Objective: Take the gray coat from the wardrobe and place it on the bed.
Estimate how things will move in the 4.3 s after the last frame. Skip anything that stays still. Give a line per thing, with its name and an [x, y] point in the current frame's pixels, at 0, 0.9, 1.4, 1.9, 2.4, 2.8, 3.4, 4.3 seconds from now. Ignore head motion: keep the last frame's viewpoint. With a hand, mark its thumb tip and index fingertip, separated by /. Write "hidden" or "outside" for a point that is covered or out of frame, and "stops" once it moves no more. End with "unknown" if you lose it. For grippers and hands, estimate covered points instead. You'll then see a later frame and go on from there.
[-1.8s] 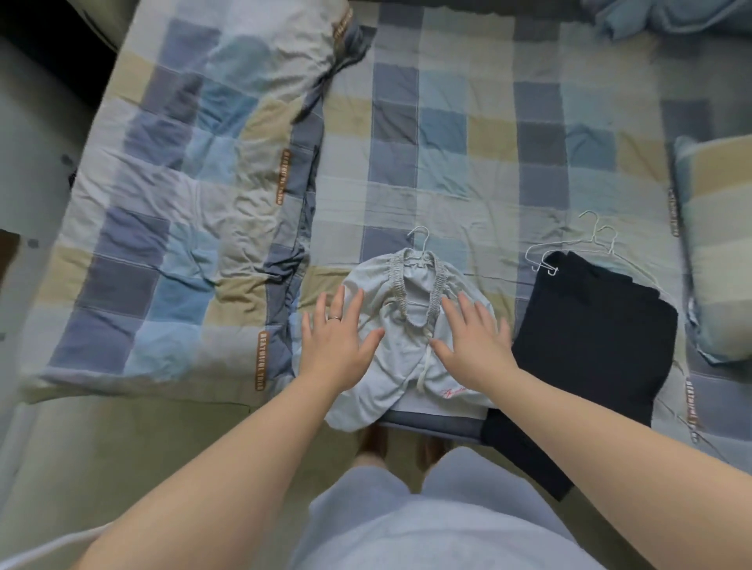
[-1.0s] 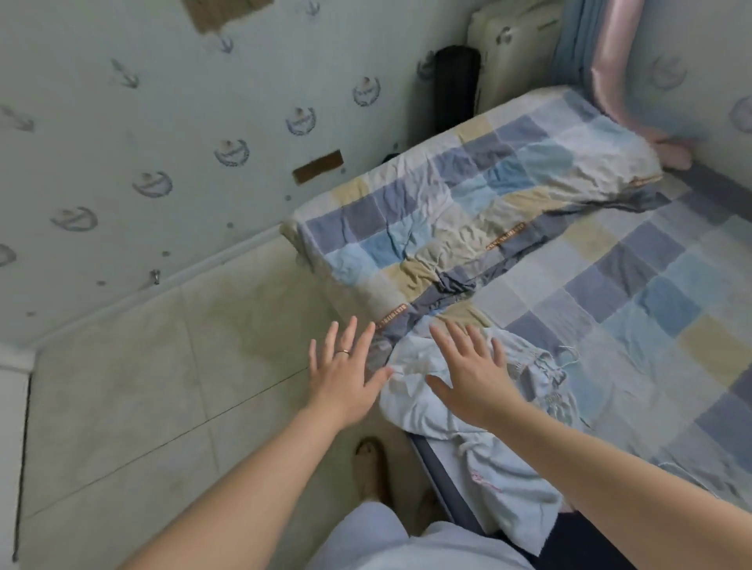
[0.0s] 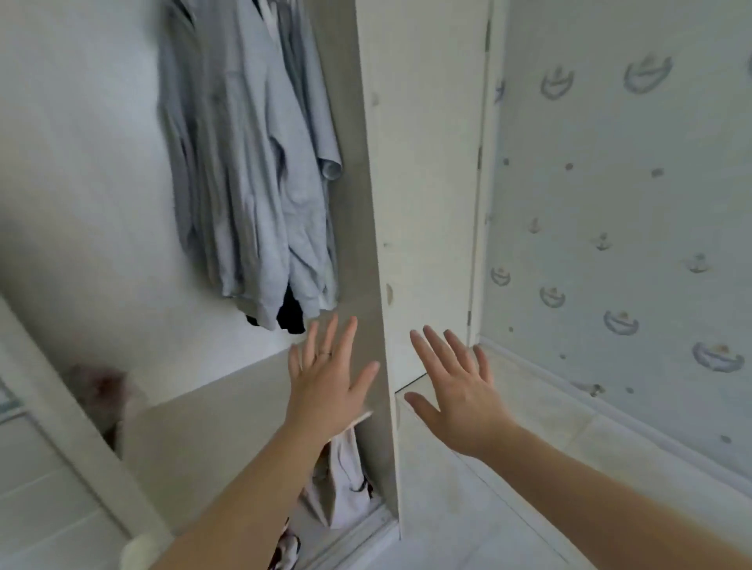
gray zip-up coat on hanger: [247, 165] [247, 165] [247, 165] [264, 87] [269, 86] [261, 80] [262, 60] [648, 75]
left hand: [374, 358]/[351, 313] [191, 69]/[162, 19] [175, 26]/outside outside outside outside outside outside
right hand: [407, 387]/[418, 328] [221, 26]/outside outside outside outside outside outside outside

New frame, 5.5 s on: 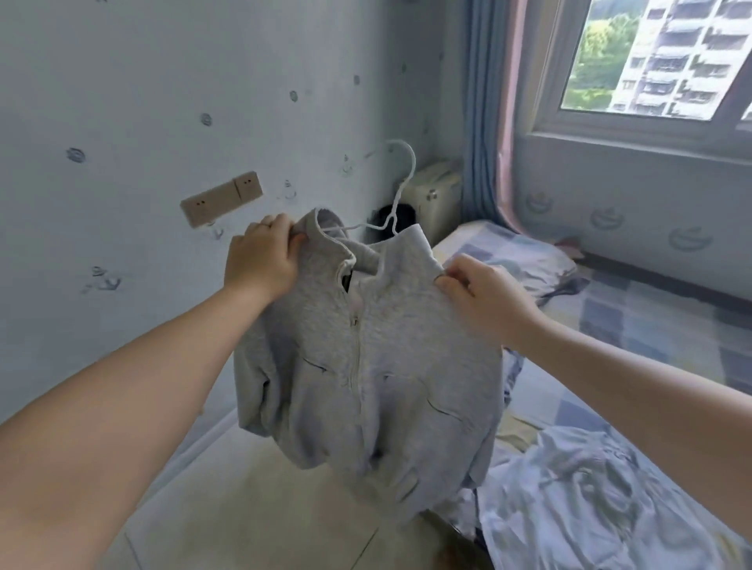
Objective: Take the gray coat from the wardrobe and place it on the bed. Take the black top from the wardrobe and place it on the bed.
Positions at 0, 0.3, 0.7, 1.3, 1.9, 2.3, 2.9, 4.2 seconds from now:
gray zip-up coat on hanger: [370, 370] [418, 357] [437, 356] [426, 386] [434, 390] stops
left hand: [298, 231]/[287, 241] [372, 259]/[366, 263] [413, 273]/[408, 276] [424, 308]/[422, 308] [431, 327]/[427, 313] [442, 326]/[435, 310] [431, 326]/[409, 308] outside
right hand: [440, 276]/[445, 284] [472, 294]/[478, 301] [497, 304]/[499, 307] [485, 332]/[486, 335] [474, 347]/[486, 338] [477, 336]/[488, 325] [469, 317]/[474, 298] outside

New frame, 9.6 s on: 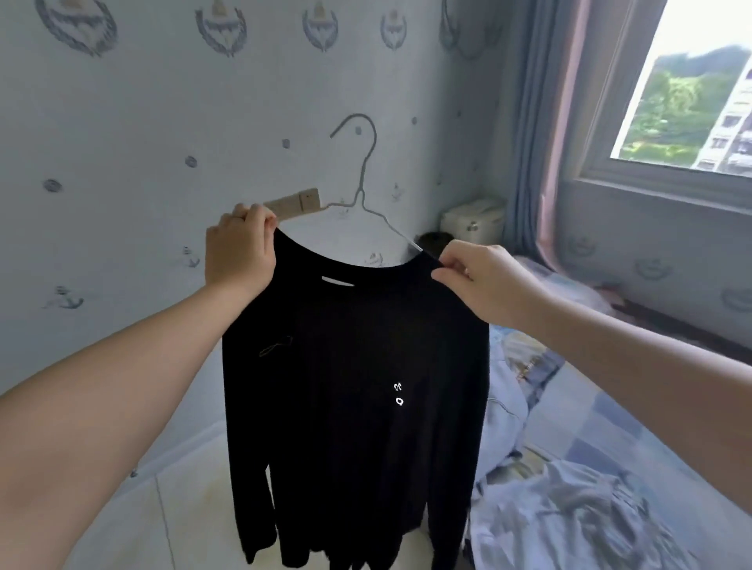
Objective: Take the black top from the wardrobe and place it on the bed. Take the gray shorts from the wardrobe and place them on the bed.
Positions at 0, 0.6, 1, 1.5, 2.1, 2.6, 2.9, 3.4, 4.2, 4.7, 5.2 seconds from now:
black long-sleeve top on hanger: [358, 405] [424, 362] [448, 363] [438, 394] [433, 420] [425, 410] stops
left hand: [264, 220]/[262, 226] [395, 253]/[394, 257] [438, 266]/[436, 270] [448, 312]/[447, 314] [450, 341]/[450, 337] [447, 352]/[444, 341] [446, 348]/[440, 335] [413, 344]/[397, 328] [267, 535]/[233, 498] outside unknown
right hand: [434, 267]/[448, 274] [489, 302]/[498, 307] [523, 313]/[526, 316] [515, 352]/[513, 355] [498, 372]/[508, 370] [483, 371]/[495, 364] [483, 360]/[493, 349] [449, 340]/[457, 324] [307, 506]/[312, 454] outside unknown

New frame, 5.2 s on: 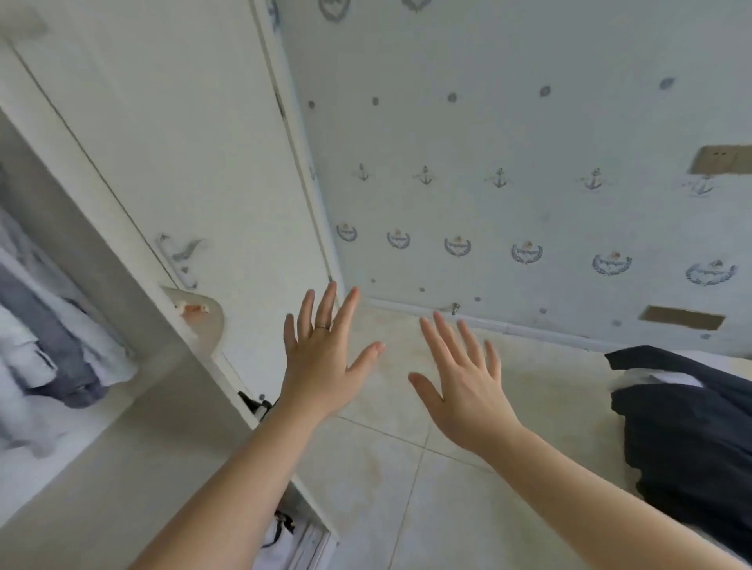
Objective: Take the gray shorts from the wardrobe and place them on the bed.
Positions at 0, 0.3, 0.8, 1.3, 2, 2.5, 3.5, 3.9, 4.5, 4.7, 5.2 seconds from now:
left hand: [379, 339]/[354, 286] [158, 220]/[104, 147] outside outside outside unknown
right hand: [413, 368]/[427, 313] [214, 252]/[215, 175] outside outside outside unknown

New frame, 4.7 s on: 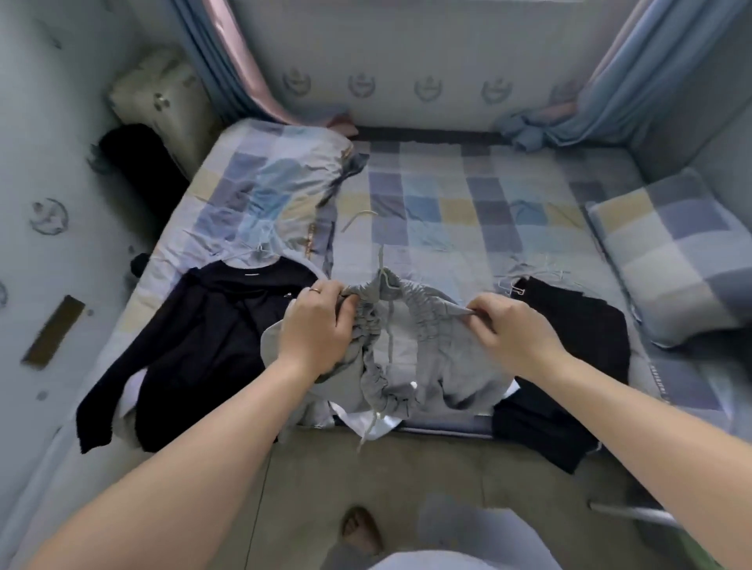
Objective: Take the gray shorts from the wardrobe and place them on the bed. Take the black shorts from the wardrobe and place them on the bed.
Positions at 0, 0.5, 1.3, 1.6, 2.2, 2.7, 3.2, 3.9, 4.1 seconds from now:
gray drawstring shorts on hanger: [394, 353] [432, 340] [422, 345] [423, 350] [415, 349] [415, 349] [415, 349] hidden hidden
left hand: [353, 295]/[341, 304] [403, 287]/[396, 293] [404, 288]/[398, 291] [407, 289]/[399, 283] [396, 305]/[385, 288] [369, 294]/[342, 273] [353, 369]/[302, 367] outside unknown
right hand: [468, 315]/[467, 315] [485, 298]/[483, 305] [454, 300]/[454, 301] [442, 300]/[447, 293] [425, 301]/[432, 286] [383, 283]/[383, 256] [369, 350]/[340, 319] outside unknown

